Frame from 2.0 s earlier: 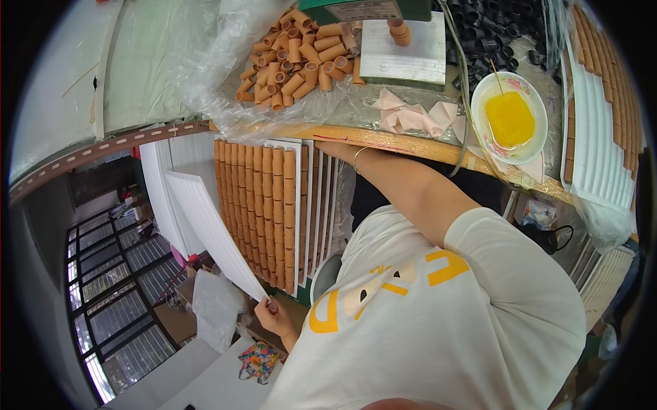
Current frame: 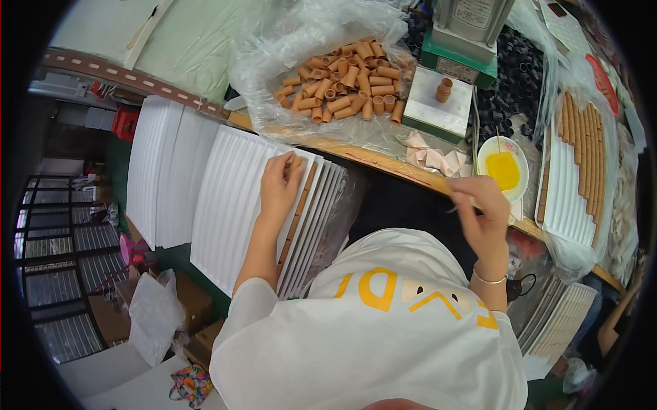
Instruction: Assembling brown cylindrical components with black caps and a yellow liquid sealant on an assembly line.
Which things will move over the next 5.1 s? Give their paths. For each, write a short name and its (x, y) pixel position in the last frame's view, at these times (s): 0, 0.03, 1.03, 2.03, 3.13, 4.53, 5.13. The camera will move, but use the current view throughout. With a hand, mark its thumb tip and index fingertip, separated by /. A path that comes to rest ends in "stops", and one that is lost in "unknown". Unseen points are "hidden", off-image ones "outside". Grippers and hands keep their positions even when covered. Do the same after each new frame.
brown tube shell: hidden hidden (355, 100) (474, 162) (454, 141) (443, 159) (342, 106)
black plastic ring: hidden hidden (513, 126) (503, 169) (472, 146) hidden hidden
left hand: (303, 167)/(294, 150) (303, 169)/(294, 152) (361, 110)/(357, 93) (471, 174)/(475, 157) (452, 149)/(452, 134) (448, 168)/(448, 144) (343, 109)/(341, 97)
right hand: (444, 198)/(445, 189) (460, 195)/(461, 188) (507, 130)/(512, 125) (504, 179)/(507, 176) (488, 167)/(498, 143) (452, 156)/(463, 152) (507, 129)/(514, 130)

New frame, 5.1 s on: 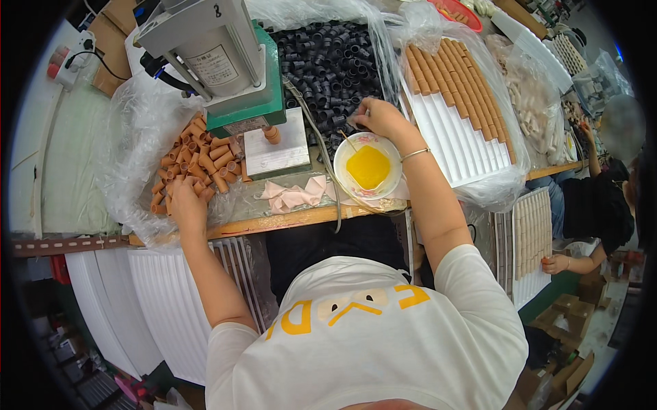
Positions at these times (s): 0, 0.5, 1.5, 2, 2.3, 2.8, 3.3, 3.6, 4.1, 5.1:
brown tube shell: (202, 192) (205, 192) (325, 166) (293, 199) (270, 200) (275, 233) (298, 194) (302, 181) (255, 184) (240, 149)
brown tube shell: hidden (221, 180) (348, 158) (340, 173) (310, 188) (306, 196) (343, 175) (331, 166) (284, 163) (250, 139)
black plastic ring: (352, 121) (360, 160) (376, 166) (360, 166) (326, 182) (320, 183) (358, 165) (338, 152) (301, 156) hidden
brown tube insert with clear tip: hidden hidden hidden hidden hidden hidden hidden hidden (399, 101) (250, 139)
left hand: (204, 194)/(197, 184) (224, 188)/(219, 174) (342, 158)/(346, 152) (307, 190)/(303, 182) (288, 197)/(286, 196) (282, 217)/(283, 208) (324, 192)/(323, 173) (325, 174)/(326, 163) (278, 172)/(274, 159) (258, 146)/(247, 133)
right hand: (357, 120)/(366, 115) (366, 167)/(367, 162) (383, 175)/(387, 168) (358, 176)/(359, 174) (328, 192)/(331, 186) (327, 180)/(325, 181) (357, 176)/(365, 169) (417, 90)/(421, 92) (398, 114)/(406, 104) (279, 144)/(280, 130)

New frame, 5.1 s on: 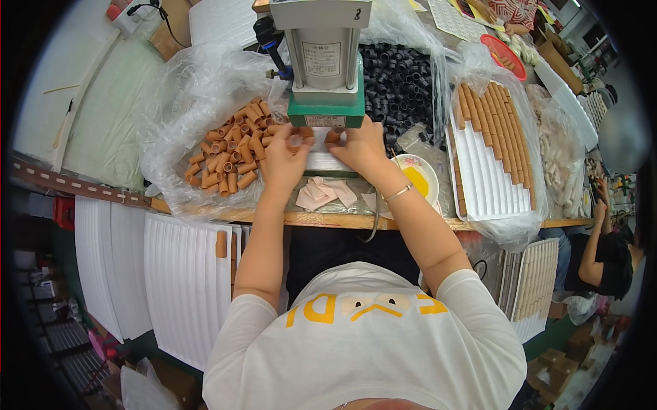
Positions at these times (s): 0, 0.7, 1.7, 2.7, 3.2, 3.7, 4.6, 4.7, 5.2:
brown tube shell: (295, 141) (335, 202) (298, 190) (368, 199) (323, 180) (311, 188) (280, 158) (283, 173) (310, 230)
brown tube shell: (307, 134) (347, 195) (309, 179) (373, 185) (331, 165) (314, 172) (289, 148) (296, 168) (316, 217)
brown tube shell: hidden hidden (326, 180) (383, 174) (352, 157) (335, 162) (302, 142) (311, 160) (318, 200)
black plastic ring: hidden hidden (402, 179) (391, 183) (359, 171) (350, 168) hidden hidden hidden
brown tube insert with clear tip: (307, 134) (345, 193) (303, 179) hidden hidden hidden hidden hidden hidden
brown tube insert with clear tip: hidden hidden hidden hidden hidden (362, 176) (302, 141) (312, 159) hidden
left hand: (314, 143)/(304, 128) (348, 205)/(344, 174) (320, 192)/(309, 173) (372, 175)/(378, 170) (344, 165)/(329, 157) (332, 166)/(313, 160) (305, 155)/(289, 142) (312, 174)/(295, 159) (320, 215)/(308, 202)
right hand: (332, 147)/(336, 133) (348, 194)/(353, 183) (408, 187)/(406, 182) (412, 193)/(420, 186) (474, 126)/(483, 128) (364, 188)/(368, 160) (338, 154)/(343, 128) (341, 166)/(347, 136) (328, 195)/(341, 194)

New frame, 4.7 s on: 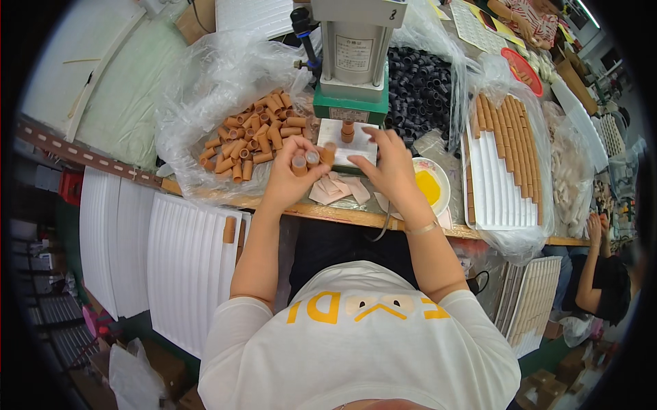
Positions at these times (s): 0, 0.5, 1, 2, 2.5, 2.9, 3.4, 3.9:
brown tube shell: (299, 164) (322, 221) (204, 231) (199, 226) stops
brown tube shell: (312, 160) (330, 207) (213, 225) (209, 226) stops
brown tube shell: (327, 154) (333, 192) (220, 218) (219, 225) stops
brown tube shell: hidden hidden hidden hidden (286, 176) (383, 187) (377, 176) (369, 169)
black plastic ring: hidden hidden hidden (446, 134) (412, 181) (416, 184) (391, 173) (387, 171)
brown tube insert with clear tip: hidden hidden hidden hidden hidden hidden (510, 165) (409, 173)
left hand: (326, 169)/(311, 152) (332, 209)/(321, 195) (228, 231)/(214, 225) (239, 173)/(232, 166) (297, 187)/(293, 172) (384, 197)/(385, 180) (381, 187)/(383, 170) (366, 176)/(366, 162)
right hand: (356, 163)/(364, 133) (341, 190)/(354, 190) (367, 182)/(379, 190) (438, 134)/(441, 131) (418, 188)/(421, 185) (419, 194)/(426, 188) (501, 163)/(513, 164) (415, 183)/(424, 162)

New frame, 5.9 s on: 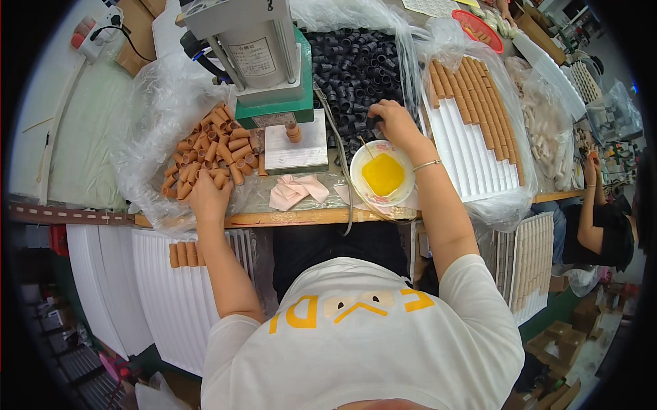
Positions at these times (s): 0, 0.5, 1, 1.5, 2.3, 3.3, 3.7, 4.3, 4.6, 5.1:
brown tube shell: (219, 180) (221, 182) (315, 188) (316, 182) (291, 176) (295, 196) (259, 188) (210, 178) (248, 183) (319, 183)
brown tube shell: hidden (243, 174) (332, 173) (332, 162) (315, 169) (315, 192) (274, 183) (221, 170) (255, 171) (321, 167)
brown tube shell: hidden hidden hidden hidden hidden hidden hidden hidden (275, 173) (341, 162)
black plastic ring: hidden (417, 122) (369, 166) (348, 163) hidden hidden hidden hidden hidden hidden
black plastic ring: hidden hidden hidden hidden hidden hidden hidden (382, 108) (375, 166) (363, 173)
left hand: (230, 185)/(212, 175) (238, 174)/(236, 161) (317, 170)/(329, 167) (324, 163)/(330, 157) (313, 171)/(303, 161) (319, 202)/(302, 193) (265, 169)/(251, 161) (229, 172)/(213, 166) (265, 173)/(262, 160) (333, 158)/(336, 152)
right hand: (381, 125)/(373, 116) (413, 130)/(416, 122) (378, 174)/(380, 169) (455, 138)/(468, 135) (334, 179)/(329, 157) (318, 193)/(319, 175) (346, 152)/(353, 140) (379, 111)/(380, 109) (384, 168)/(382, 166) (376, 185)/(378, 180)

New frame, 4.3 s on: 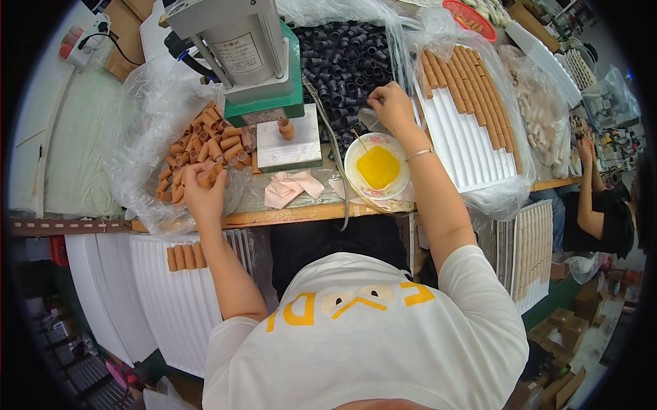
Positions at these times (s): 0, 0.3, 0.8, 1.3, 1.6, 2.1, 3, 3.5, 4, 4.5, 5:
brown tube shell: (204, 179) (242, 183) (313, 179) (296, 174) (283, 176) (277, 183) (234, 147) (266, 192) (254, 227) (152, 250) (152, 255)
brown tube shell: (215, 171) (249, 170) (317, 163) (303, 160) (290, 161) (279, 168) (240, 139) (279, 187) (256, 224) (160, 251) (159, 253)
brown tube shell: hidden (269, 171) (336, 157) (320, 153) (310, 154) (304, 157) (252, 132) (292, 184) (264, 211) (169, 255) (168, 255)
black plastic ring: (376, 101) (371, 160) (358, 168) (332, 162) (326, 161) (324, 162) hidden hidden hidden hidden hidden
brown tube insert with clear tip: hidden hidden hidden (495, 144) (492, 142) (338, 165) (253, 131) (293, 183) hidden hidden hidden
left hand: (223, 173)/(207, 167) (259, 172)/(256, 159) (327, 154)/(330, 147) (312, 153)/(311, 144) (304, 155)/(293, 147) (297, 159)/(278, 156) (264, 141)/(245, 132) (294, 196)/(277, 180) (257, 222)/(247, 215) (169, 248)/(162, 253) (144, 275)/(141, 268)
right hand: (373, 104)/(373, 102) (380, 162)/(378, 160) (372, 179)/(374, 175) (487, 139)/(497, 140) (489, 145)/(498, 146) (342, 176)/(347, 148) (290, 143)/(294, 120) (296, 180)/(296, 169) (295, 192)/(317, 196) (373, 82)/(375, 68) (380, 94)/(378, 83)

